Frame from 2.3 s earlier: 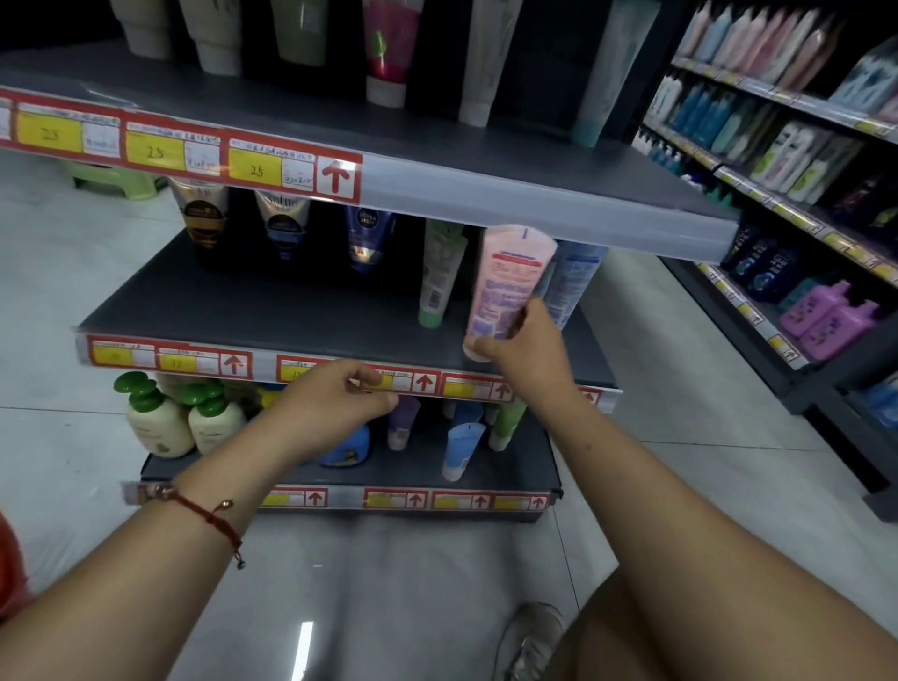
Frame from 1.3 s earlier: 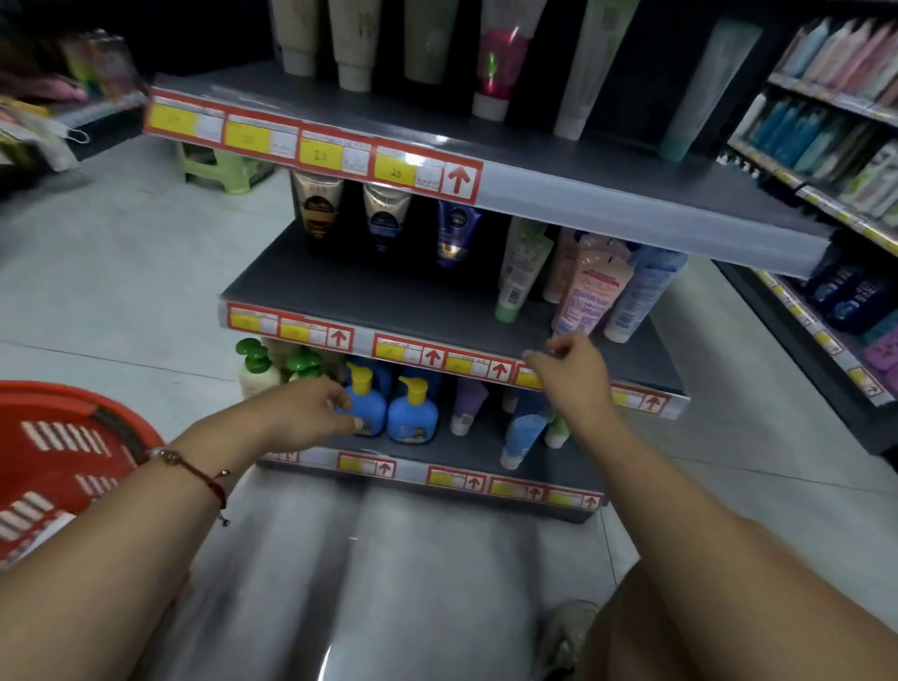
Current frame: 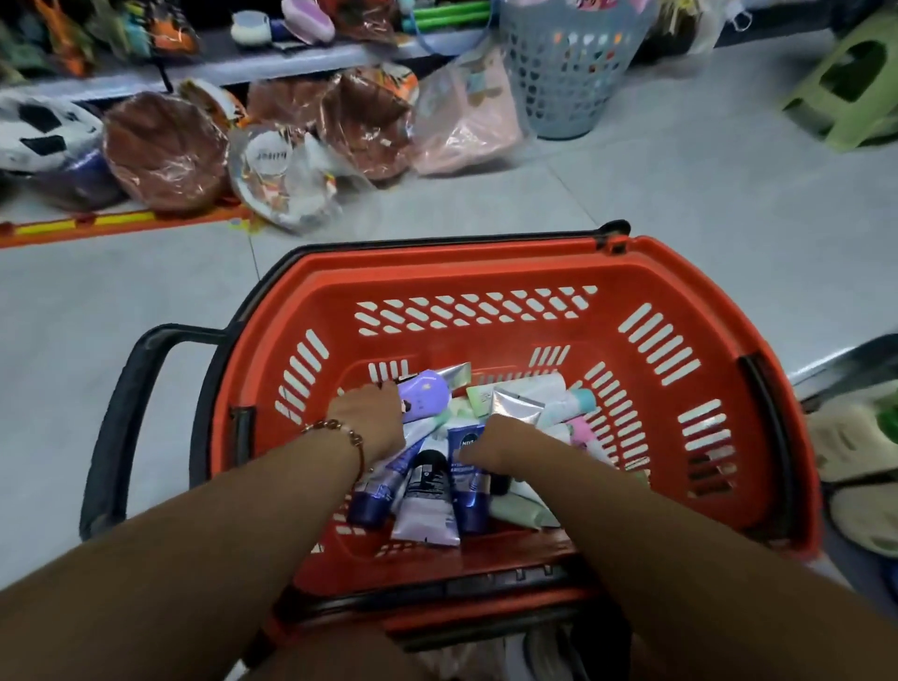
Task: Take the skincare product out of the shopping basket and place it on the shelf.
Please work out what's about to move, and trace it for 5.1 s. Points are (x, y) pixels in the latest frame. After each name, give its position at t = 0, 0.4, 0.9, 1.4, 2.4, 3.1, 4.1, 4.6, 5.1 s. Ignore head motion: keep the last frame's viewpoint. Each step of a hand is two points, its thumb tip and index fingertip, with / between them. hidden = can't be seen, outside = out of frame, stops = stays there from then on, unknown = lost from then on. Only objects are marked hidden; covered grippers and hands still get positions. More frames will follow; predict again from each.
purple tube with white cap: (418, 397) (416, 408) (648, 393) hidden hidden hidden outside outside outside
dark blue tube: (469, 475) (464, 487) (692, 392) hidden hidden outside outside stops
left hand: (396, 431)/(390, 387) (421, 450)/(398, 440) (640, 368)/(637, 391) unknown
right hand: (463, 451)/(484, 459) (460, 439)/(466, 451) (645, 331)/(652, 341) outside outside outside outside outside outside

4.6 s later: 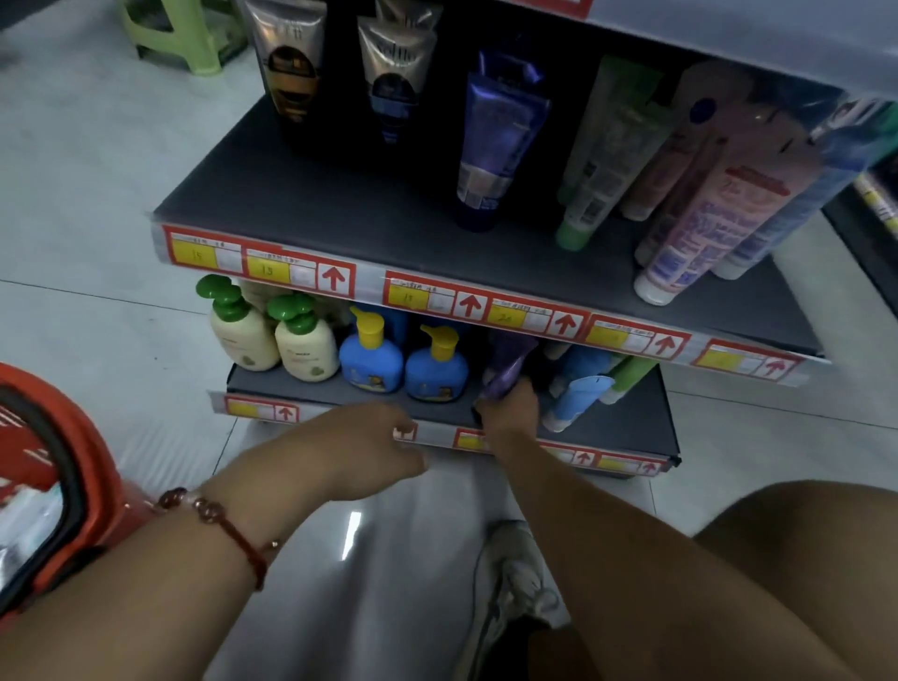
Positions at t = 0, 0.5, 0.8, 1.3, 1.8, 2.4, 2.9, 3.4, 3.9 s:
purple tube with white cap: (504, 374) (490, 401) stops
silver and black tube: outside outside outside outside outside outside outside (120, 352) (235, 121)
pale green tube with green cap: outside outside outside outside outside outside outside (46, 225) (70, 177)
left hand: (433, 449)/(419, 412) (403, 443)/(378, 428) (361, 477)/(335, 450) outside outside outside outside (111, 195)/(194, 276) (99, 122)/(188, 222)
right hand: (480, 399)/(500, 387) (477, 418)/(504, 409) (448, 459)/(463, 432) outside outside outside outside (161, 290)/(116, 322) (219, 184)/(262, 166)

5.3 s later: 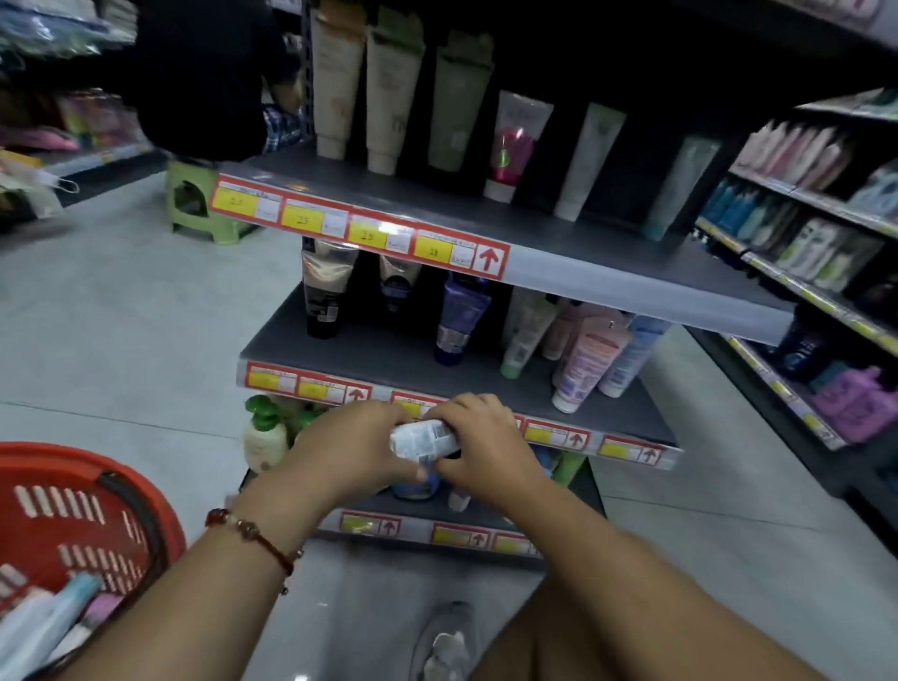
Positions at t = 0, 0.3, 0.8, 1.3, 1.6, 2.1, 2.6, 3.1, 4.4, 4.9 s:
pale green tube with green cap: (424, 440) (424, 405) (531, 367) (532, 348) stops
silver and black tube with orange label: hidden hidden hidden hidden hidden hidden outside (79, 671) (321, 460) (338, 403)
silver and black tube with blue label: outside outside outside outside outside outside outside outside (214, 451) (268, 395)
left hand: (427, 472)/(415, 437) (406, 382)/(404, 384) (377, 405)/(381, 412) (363, 427)/(362, 424) (366, 431)/(363, 431) (128, 475)/(121, 474) outside outside (200, 405)/(297, 446) (247, 356)/(327, 410)
right hand: (433, 461)/(424, 422) (420, 455)/(429, 414) (494, 384)/(511, 381) (504, 376)/(526, 371) (496, 381)/(511, 382) (177, 536)/(195, 514) outside (107, 680)/(102, 650) (321, 438)/(298, 473) (333, 447)/(320, 411)

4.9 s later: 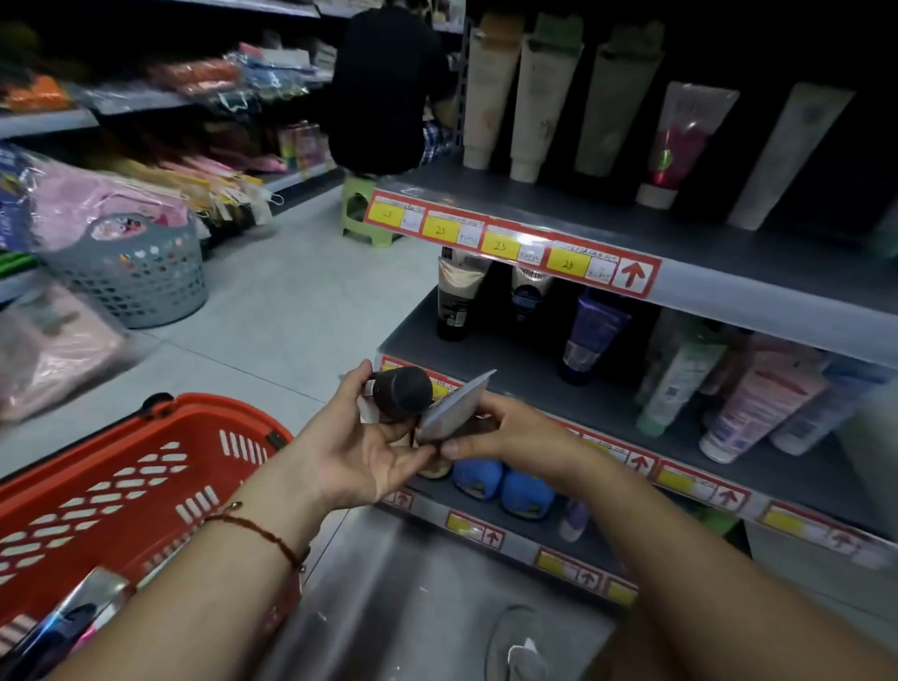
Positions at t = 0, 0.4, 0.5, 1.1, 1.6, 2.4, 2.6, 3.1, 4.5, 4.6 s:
silver and black tube with orange label: (453, 410) (455, 326) (442, 319) (420, 309) stops
silver and black tube with blue label: (393, 393) (338, 358) (335, 355) (335, 338) (392, 369) (517, 322) (519, 314) stops
left hand: (380, 355)/(443, 415) (349, 326)/(394, 374) (344, 323)/(389, 370) (364, 322)/(376, 359) (428, 364)/(428, 388) (386, 430)/(366, 422) (385, 430)/(366, 422) (316, 449)/(301, 455) outside/(91, 655) outside/(93, 660)
right hand: (444, 453)/(436, 415) (431, 336)/(445, 338) (418, 328)/(434, 333) (403, 342)/(426, 335) (423, 424)/(416, 391) (494, 344)/(511, 337) (502, 339)/(518, 332) (450, 363)/(480, 338) (206, 593)/(196, 559) (191, 598)/(195, 567)

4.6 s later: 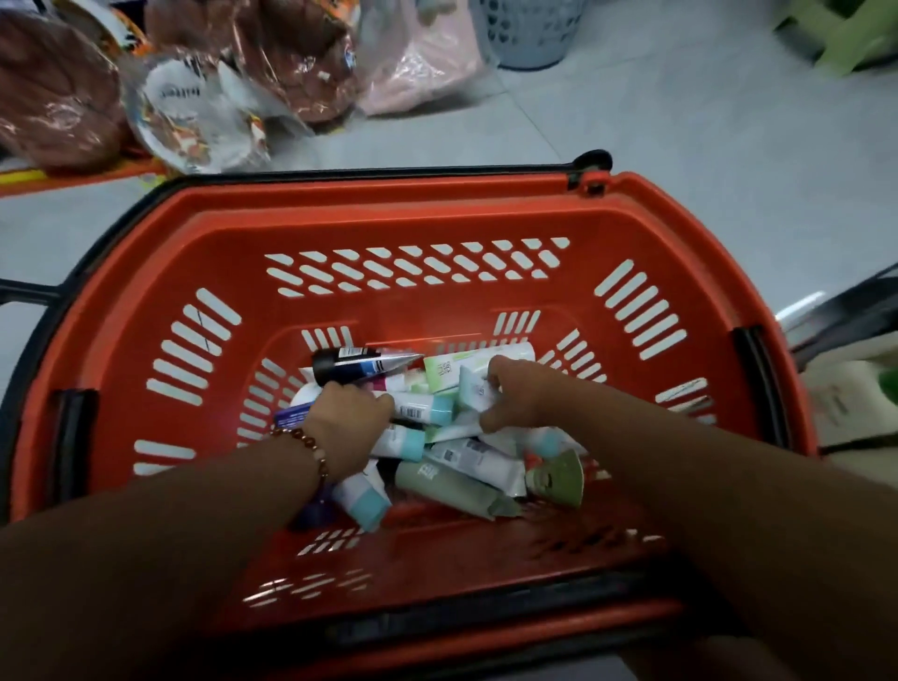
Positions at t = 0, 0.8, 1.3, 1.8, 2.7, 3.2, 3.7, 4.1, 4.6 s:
white and teal tube: (484, 400) (424, 450) (429, 401) hidden hidden hidden hidden hidden hidden
white and teal tube: (407, 407) (304, 444) (300, 367) hidden hidden hidden hidden hidden hidden
left hand: (360, 434)/(376, 405) (349, 464)/(305, 422) (332, 378)/(318, 347) unknown
right hand: (482, 426)/(488, 389) (466, 466)/(465, 416) (464, 449)/(478, 416) unknown

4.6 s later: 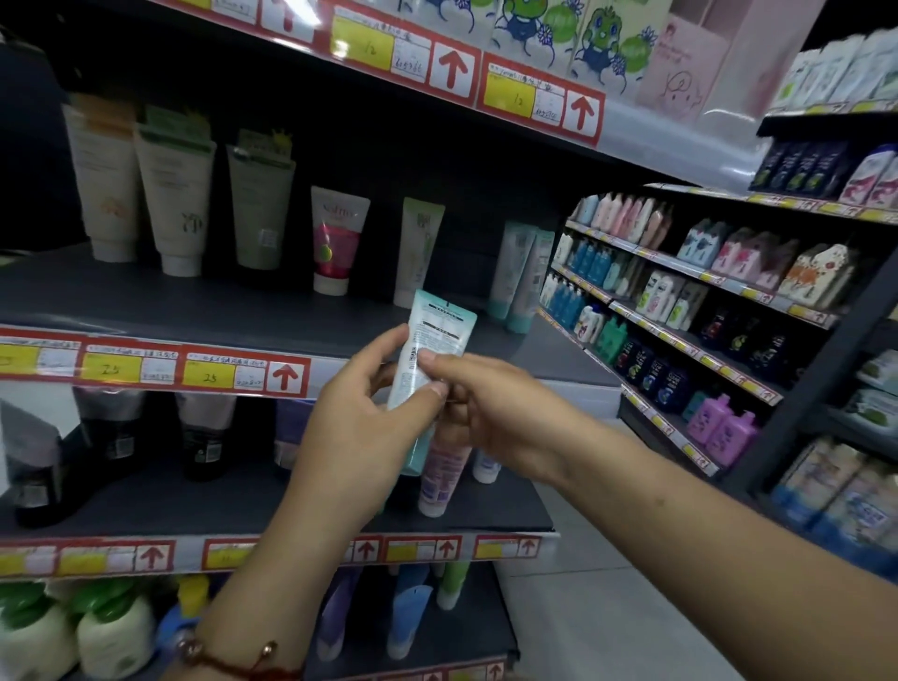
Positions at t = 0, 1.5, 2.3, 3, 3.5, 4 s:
white and teal tube: (429, 372) (536, 310) stops
left hand: (438, 384)/(413, 318) (245, 581)/(246, 532) unknown
right hand: (417, 363)/(397, 369) (477, 371)/(493, 317) outside outside outside outside

